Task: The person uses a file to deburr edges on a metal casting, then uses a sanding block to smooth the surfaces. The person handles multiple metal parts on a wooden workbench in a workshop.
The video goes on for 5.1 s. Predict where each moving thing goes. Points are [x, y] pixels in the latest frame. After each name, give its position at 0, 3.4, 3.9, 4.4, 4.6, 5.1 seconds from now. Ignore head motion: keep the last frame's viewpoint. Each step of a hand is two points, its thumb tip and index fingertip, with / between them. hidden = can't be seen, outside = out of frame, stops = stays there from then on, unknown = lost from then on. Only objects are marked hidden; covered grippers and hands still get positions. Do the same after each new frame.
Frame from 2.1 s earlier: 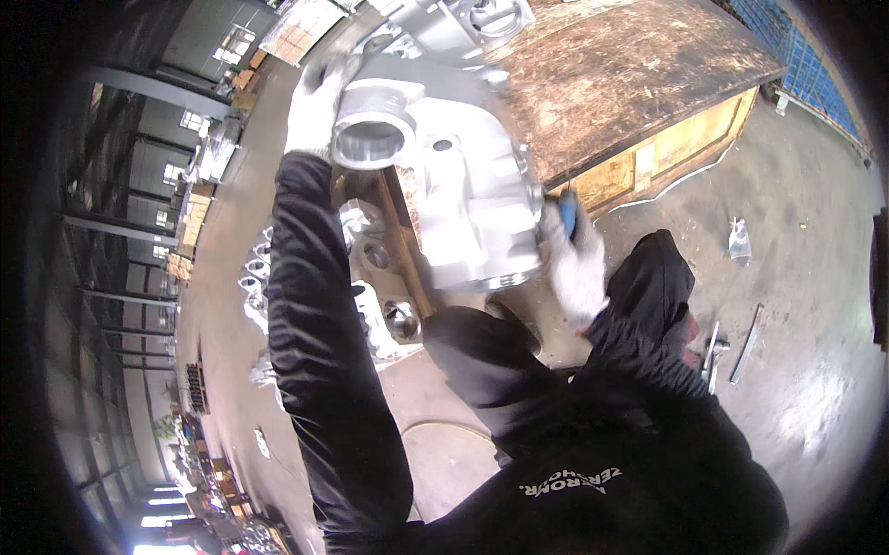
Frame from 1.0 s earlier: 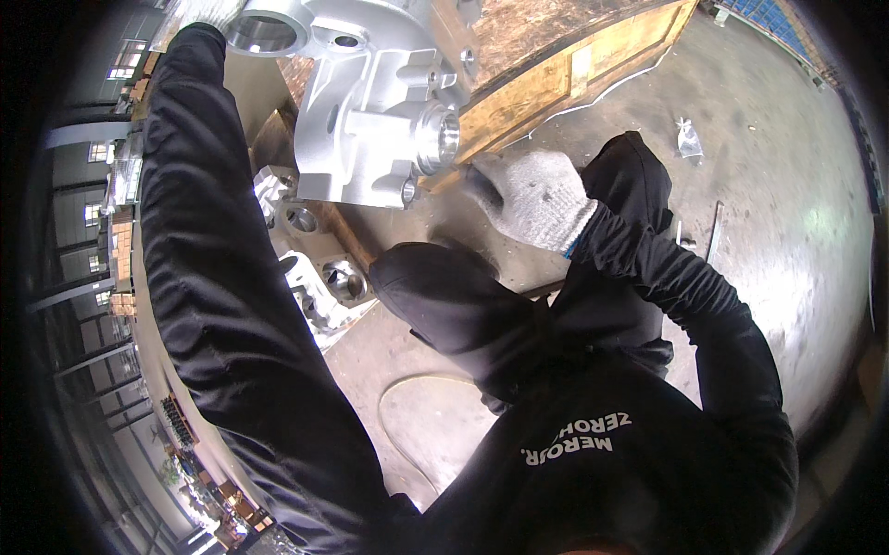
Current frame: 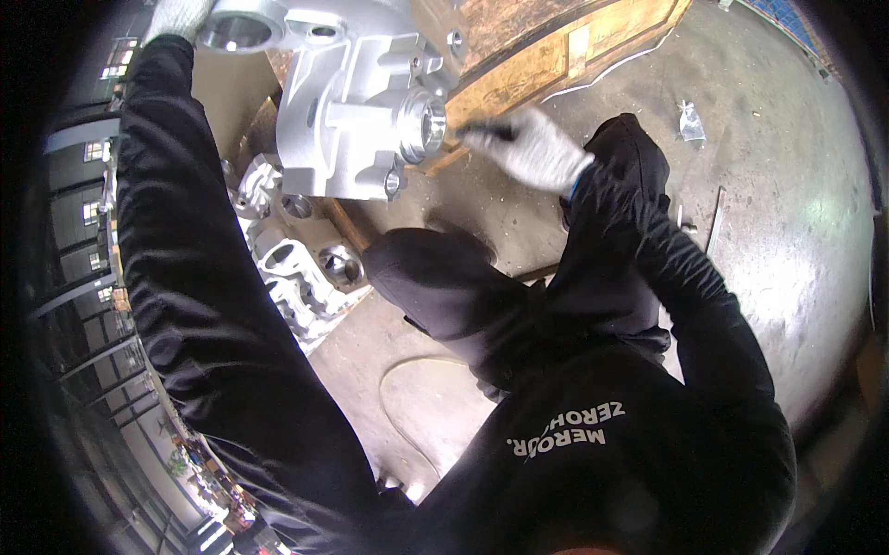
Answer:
large silver metal casting: [354, 62] hidden hidden hidden [348, 49] [361, 34]
blue-handled deburring tool: [486, 130] [487, 74] [497, 70] [489, 57] [514, 58] [549, 4]
right hand: [469, 138]/[466, 133] [473, 81]/[490, 73] [492, 70]/[490, 67] [480, 65]/[496, 51] [485, 65]/[496, 62] [541, 9]/outside

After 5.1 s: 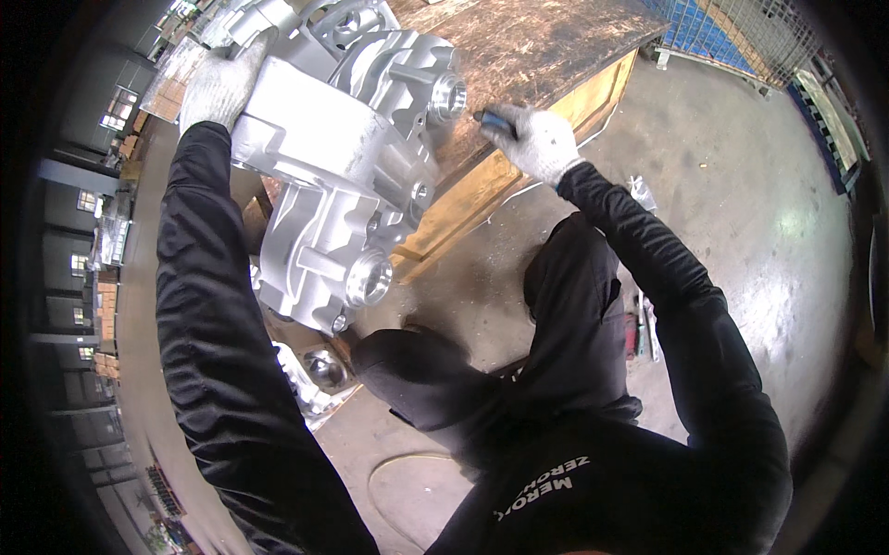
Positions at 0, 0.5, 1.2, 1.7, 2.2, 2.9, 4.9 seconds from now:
blue-handled deburring tool: [496, 123] [494, 118] [486, 79] [490, 77] [477, 134] [491, 94] [487, 251]
left hand: [268, 39]/[238, 50] [260, 42]/[223, 57] [258, 43]/[225, 58] [236, 47]/[197, 60] [252, 45]/[221, 62] [257, 43]/[234, 61] [249, 74]/[231, 51]
right hand: [489, 131]/[491, 114] [486, 126]/[490, 110] [474, 86]/[484, 76] [487, 75]/[484, 71] [467, 137]/[474, 136] [485, 95]/[491, 96] [480, 255]/[485, 238]

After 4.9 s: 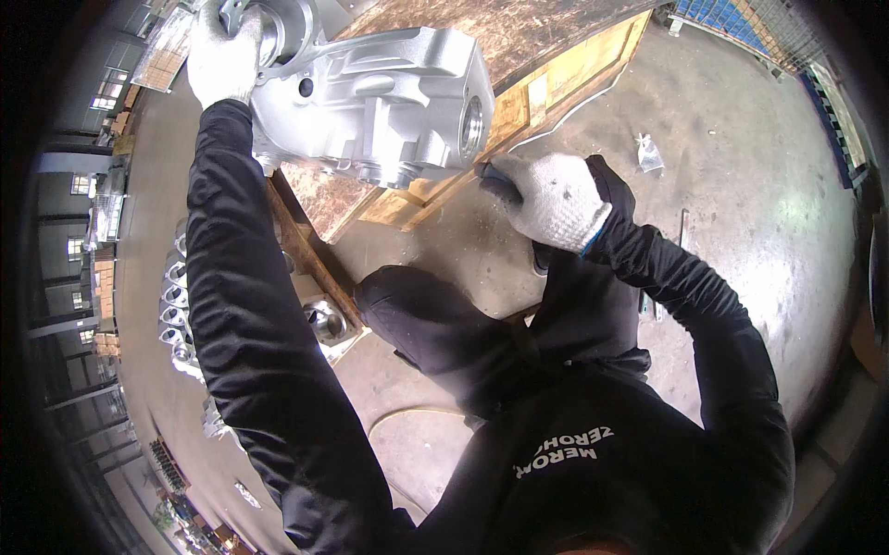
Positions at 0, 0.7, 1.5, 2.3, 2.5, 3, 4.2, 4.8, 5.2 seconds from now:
large silver metal casting: [354, 100] [358, 98] [343, 88] [325, 109] [325, 107] [349, 91] [338, 81] [332, 115] [334, 115]
blue-handled deburring tool: [500, 182] [521, 84] [379, 9] [323, 60] [296, 61] hidden [490, 24] [399, 43] [377, 51]
left hand: [252, 10]/outside [240, 26]/outside [261, 7]/outside [227, 11]/outside [222, 18]/outside [229, 8]/outside [242, 11]/outside [241, 45]/[235, 5] [236, 43]/[237, 0]
right hand: [493, 185]/[498, 169] [507, 94]/[509, 92] [372, 17]/outside [327, 75]/[331, 54] [296, 74]/[303, 51] outside [470, 4]/[460, 30] [386, 64]/[378, 42] [374, 59]/[360, 45]

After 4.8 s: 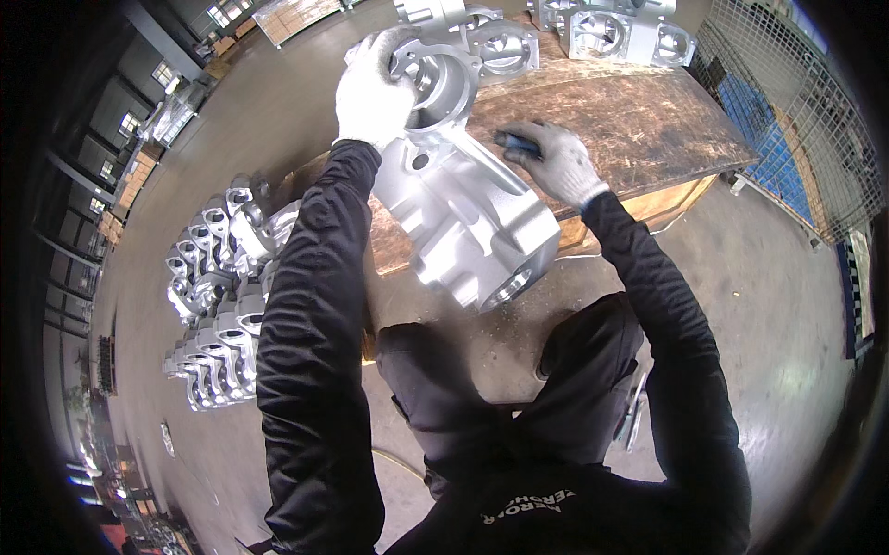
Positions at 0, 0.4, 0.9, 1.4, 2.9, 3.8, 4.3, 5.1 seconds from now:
large silver metal casting: [447, 180] [449, 182] [448, 182] [445, 181] [432, 192] [433, 188] [428, 188] [424, 187]
blue-handled deburring tool: [520, 143] [497, 138] [547, 182] [572, 222] [550, 259] [534, 276] stops
left hand: [403, 74]/[415, 34] [400, 70]/[418, 32] [396, 72]/[412, 32] [392, 73]/[401, 36] [373, 66]/[375, 29] [385, 55]/[374, 24] [379, 52]/[368, 29] [370, 46]/[342, 38]
right hand: [503, 157]/[503, 134] [492, 145]/[485, 126] [555, 191]/[541, 174] [577, 226]/[570, 209] [549, 272]/[539, 262] [525, 280]/[531, 273] [523, 282]/[534, 268] [518, 285]/[535, 267]

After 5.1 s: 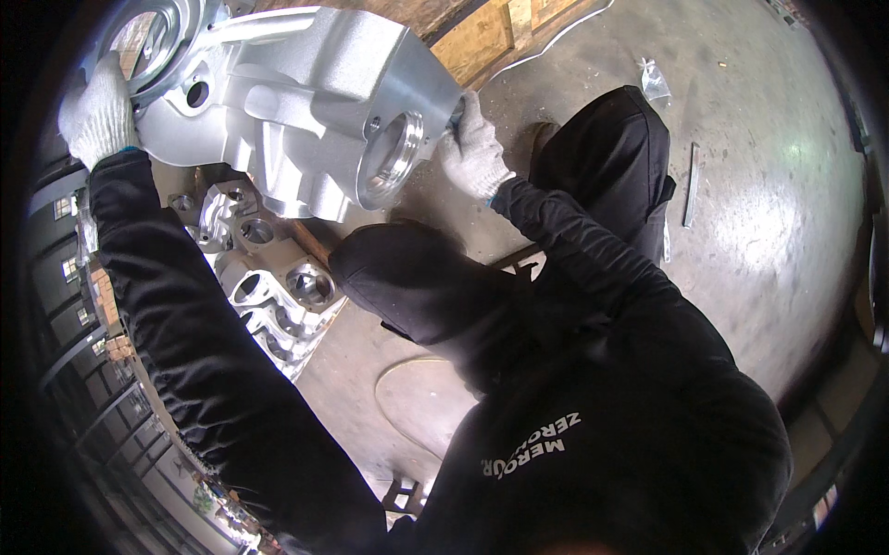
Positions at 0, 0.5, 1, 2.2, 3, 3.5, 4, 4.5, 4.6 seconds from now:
blue-handled deburring tool: [456, 114] hidden hidden [441, 132] [445, 126] [443, 115] [443, 121] [428, 153] [422, 155]
right hand: [445, 131]/[456, 99] [435, 150]/[444, 120] [429, 158]/[438, 133] [431, 144]/[434, 119] [437, 131]/[446, 123] [423, 120]/[424, 118] [423, 123]/[416, 112] [410, 161]/[401, 145] [408, 166]/[399, 152]

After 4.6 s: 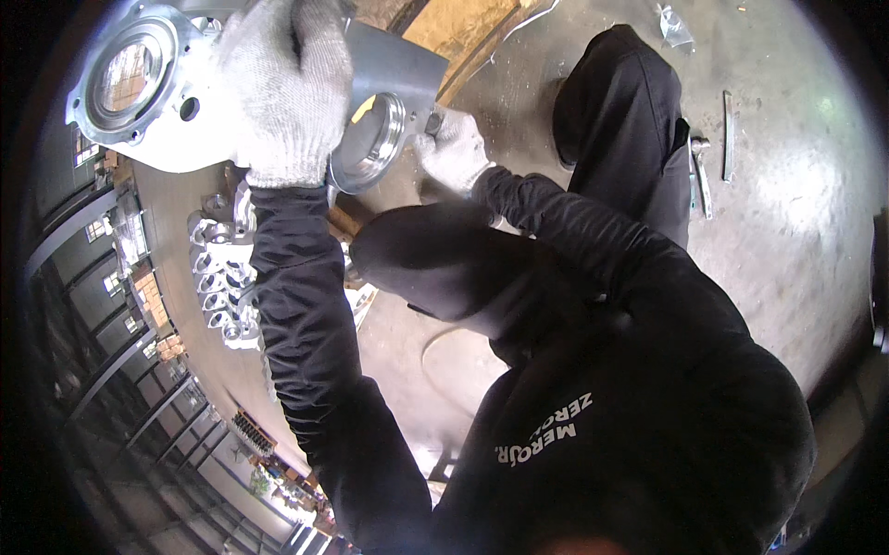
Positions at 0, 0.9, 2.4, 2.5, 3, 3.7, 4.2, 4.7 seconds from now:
large silver metal casting: [246, 97] [263, 59] [186, 90] [168, 103] [169, 116] [211, 69] [217, 66] [214, 77]
blue-handled deburring tool: [433, 122] [716, 167] hidden hidden hidden hidden hidden hidden
maroon sanding pad: hidden [651, 136] outside [526, 37] [428, 63] [404, 107] [391, 92] [381, 102]
left hand: outside/[332, 3] [371, 81]/[314, 10] [331, 52]/[253, 21] [308, 65]/[225, 50] [257, 27]/[203, 20] [279, 1]/outside [275, 7]/outside [269, 4]/outside
right hand: [421, 134]/[410, 122] [705, 160]/[709, 164] [640, 28]/outside [558, 64]/[560, 21] [459, 86]/[415, 74] [427, 132]/[393, 109] [422, 118]/[393, 102] [375, 90]/[360, 91]

